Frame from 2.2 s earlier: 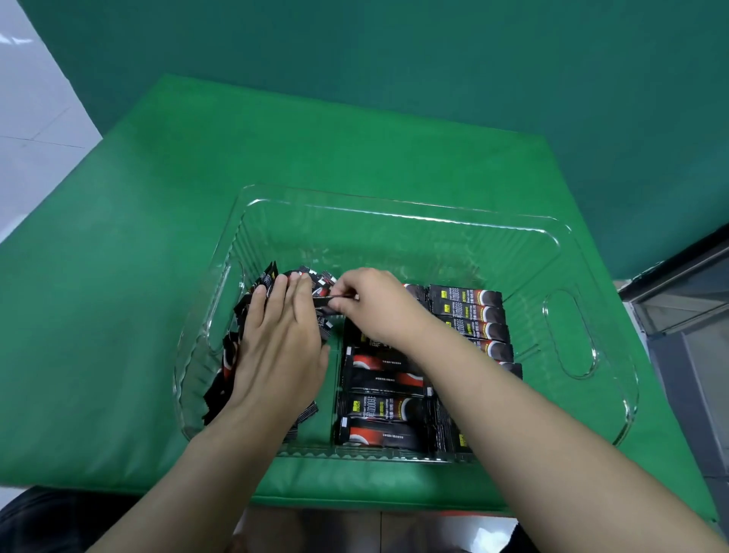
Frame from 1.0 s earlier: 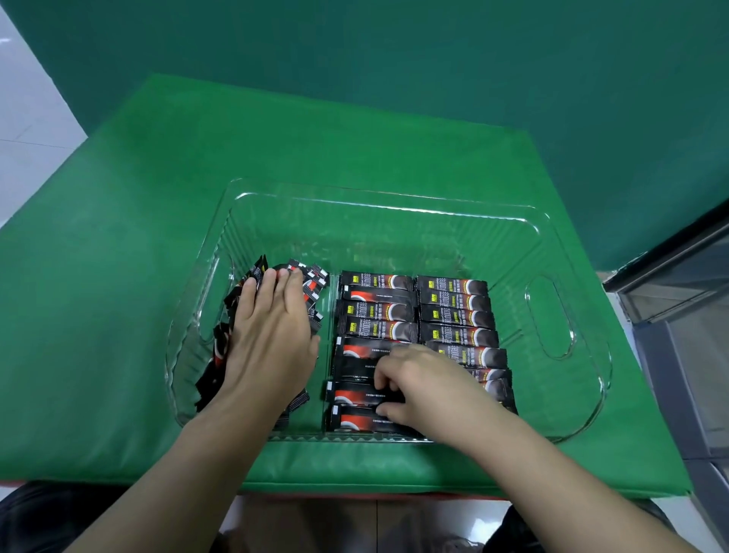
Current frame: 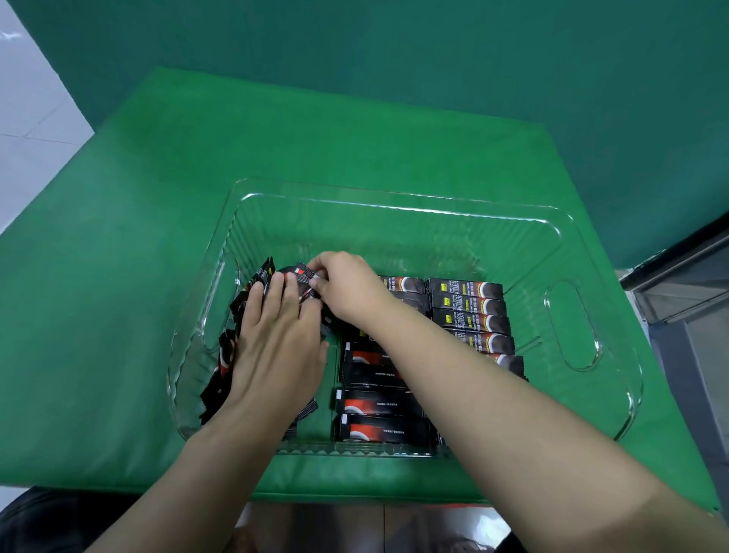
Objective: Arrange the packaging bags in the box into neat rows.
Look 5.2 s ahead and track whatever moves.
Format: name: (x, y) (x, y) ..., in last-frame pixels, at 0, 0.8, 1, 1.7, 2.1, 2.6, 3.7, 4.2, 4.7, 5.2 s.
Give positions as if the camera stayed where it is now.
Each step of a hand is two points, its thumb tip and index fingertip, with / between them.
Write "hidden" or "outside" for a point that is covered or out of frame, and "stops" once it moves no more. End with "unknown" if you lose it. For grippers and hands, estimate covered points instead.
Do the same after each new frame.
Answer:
black and red coffee sachet: (305, 286) (395, 304) (401, 376) (378, 430) (384, 429) stops
black and red coffee sachet: hidden hidden hidden hidden hidden (318, 264) (320, 247) (354, 245) (393, 261) (368, 259)
left hand: (314, 351)/(303, 315) (333, 325)/(323, 287) (334, 325)/(323, 284) (334, 325)/(322, 287) (334, 326)/(324, 288) (313, 357)/(284, 304) (312, 351)/(328, 278) (315, 360)/(306, 310) (308, 365)/(307, 342) (309, 358)/(308, 312)
right hand: (313, 277)/(310, 267) (436, 293)/(423, 298) (441, 358)/(432, 366) (385, 432)/(385, 419) (391, 399)/(390, 403) (328, 285)/(328, 269) (341, 266)/(343, 274) (386, 257)/(396, 264) (415, 270)/(424, 265) (367, 276)/(366, 258)

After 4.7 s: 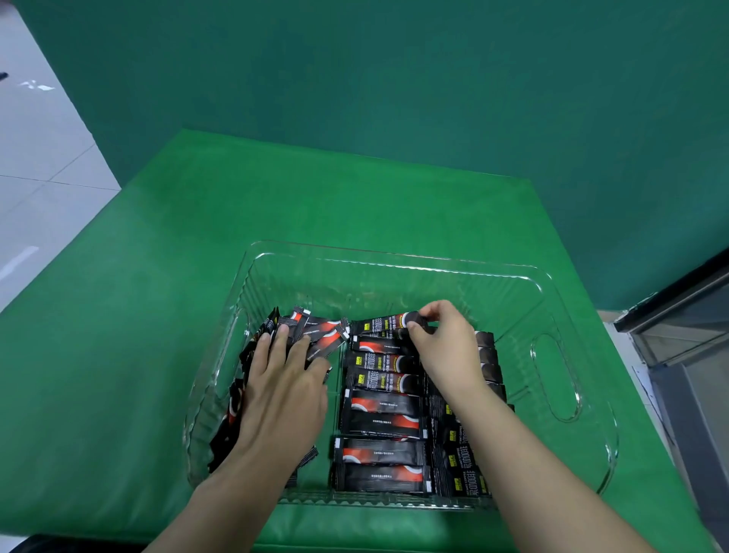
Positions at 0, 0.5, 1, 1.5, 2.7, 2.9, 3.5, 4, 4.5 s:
black and red coffee sachet: (387, 324) (365, 327) (383, 335) stops
black and red coffee sachet: hidden (321, 332) (322, 326) (332, 319) (376, 345) (375, 344) (372, 347) hidden hidden
left hand: (309, 411)/(309, 389) (310, 404)/(310, 359) (310, 401)/(311, 353) (314, 402)/(317, 354) (312, 405)/(308, 370) (312, 405)/(309, 371) (312, 405)/(308, 373) (315, 401)/(308, 372) (312, 402)/(301, 375)
right hand: (411, 320)/(419, 315) (366, 325)/(365, 308) (327, 313)/(333, 313) (346, 300)/(341, 310) (383, 346)/(386, 326) (384, 345)/(383, 330) (381, 354)/(378, 340) (343, 334)/(340, 322) (327, 327)/(316, 313)

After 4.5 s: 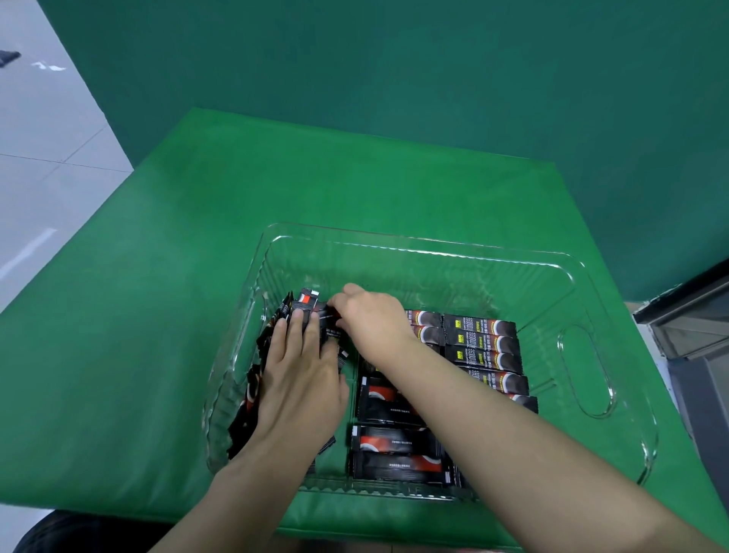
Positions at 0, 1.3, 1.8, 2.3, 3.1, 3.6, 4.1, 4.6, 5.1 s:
black and red coffee sachet: (331, 318) (400, 344) (394, 349) hidden hidden (395, 349) stops
black and red coffee sachet: hidden (338, 311) (338, 311) (338, 311) (337, 308) (404, 304) (446, 324) (392, 364) (395, 372)
left hand: (328, 388)/(317, 361) (352, 361)/(333, 337) (340, 387)/(344, 353) (353, 365)/(357, 324) (350, 365)/(346, 321) stops
right hand: (343, 313)/(332, 299) (402, 349)/(401, 319) (403, 350)/(401, 330) (382, 334)/(375, 317) (360, 325)/(358, 313) (413, 311)/(417, 299) (436, 318)/(438, 302) (386, 353)/(379, 333) (400, 368)/(392, 352)

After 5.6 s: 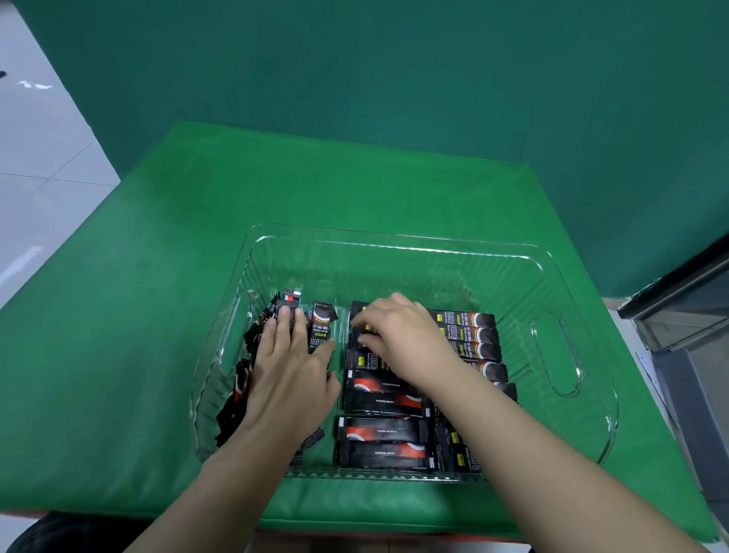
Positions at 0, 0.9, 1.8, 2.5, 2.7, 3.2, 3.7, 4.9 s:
black and red coffee sachet: (321, 325) (330, 308) (373, 378) (363, 375) stops
black and red coffee sachet: hidden hidden (320, 316) (314, 319) (314, 319) (314, 310) (389, 293) (372, 399)
left hand: (340, 358)/(335, 322) (340, 360)/(337, 332) (342, 358)/(337, 324) (339, 359)/(335, 330) (338, 357)/(333, 332) (333, 372)/(331, 353) (339, 360)/(336, 331) (338, 358)/(334, 330)
right hand: (355, 334)/(348, 314) (361, 304)/(353, 299) (381, 383)/(378, 362) (329, 317)/(317, 308) (332, 314)/(317, 307) (326, 297)/(325, 291) (386, 298)/(386, 283) (367, 392)/(362, 368)

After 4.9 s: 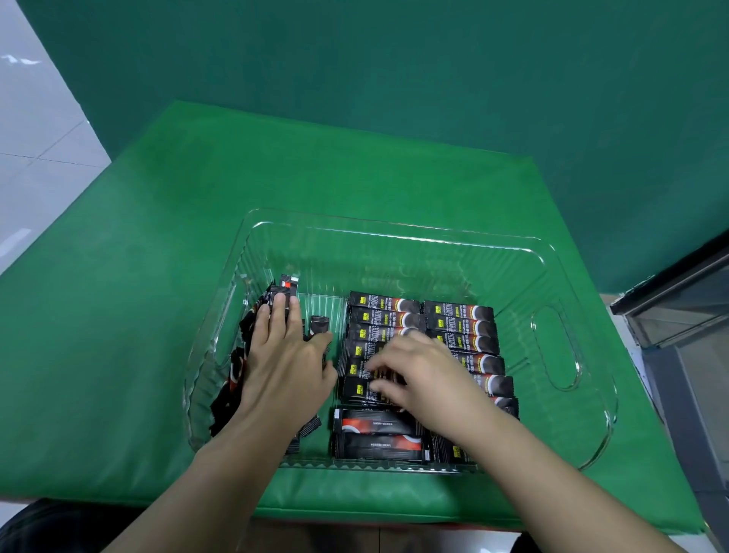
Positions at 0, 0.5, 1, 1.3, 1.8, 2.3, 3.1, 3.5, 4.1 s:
black and red coffee sachet: (285, 288) (283, 288) (302, 268) (314, 266) (306, 280) (296, 283) (304, 271) (308, 263) (383, 357)
left hand: (334, 348)/(331, 319) (334, 351)/(331, 324) (327, 365)/(320, 333) (328, 359)/(319, 323) (317, 372)/(311, 338) (320, 369)/(311, 345) (319, 373)/(311, 347) (330, 357)/(317, 329) (336, 349)/(327, 314)
right hand: (364, 382)/(359, 359) (322, 301)/(288, 288) (323, 286)/(306, 262) (317, 279)/(324, 262) (308, 290)/(303, 274) (311, 288)/(282, 254) (305, 279)/(306, 276) (310, 264)/(318, 266) (403, 346)/(401, 349)

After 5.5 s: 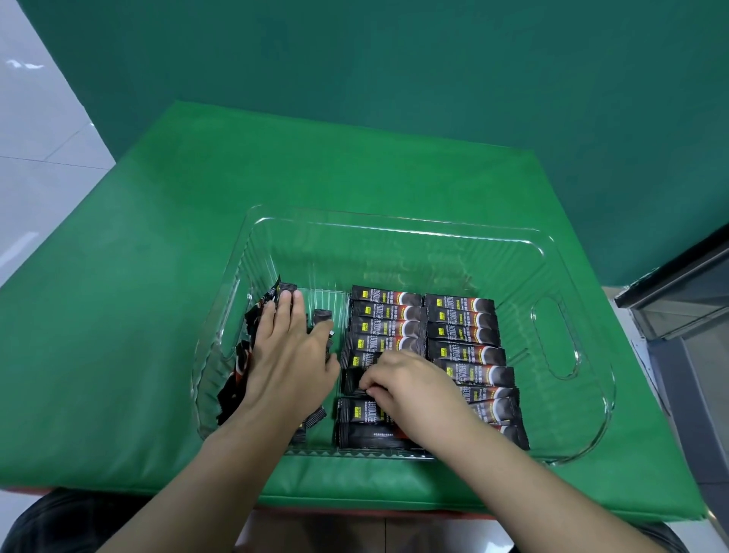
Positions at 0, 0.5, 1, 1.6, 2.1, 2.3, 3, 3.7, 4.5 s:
black and red coffee sachet: (368, 410) (384, 412) (384, 412) (384, 412) (384, 412) (384, 412) hidden hidden hidden
black and red coffee sachet: hidden (332, 342) (328, 315) (370, 341) (384, 310) (386, 325) (377, 437) hidden hidden
left hand: (340, 342)/(333, 308) (341, 342)/(302, 279) (341, 350)/(293, 271) (335, 347)/(301, 273) (342, 343)/(306, 275) (342, 345)/(306, 277) (341, 344)/(309, 280) (325, 345)/(312, 281) (327, 344)/(314, 283)
right hand: (363, 380)/(353, 374) (337, 343)/(337, 332) (340, 299)/(340, 304) (398, 329)/(395, 335) (411, 340)/(417, 335) (416, 334)/(420, 323) (340, 422)/(337, 403) (332, 452)/(306, 423) (325, 451)/(326, 441)

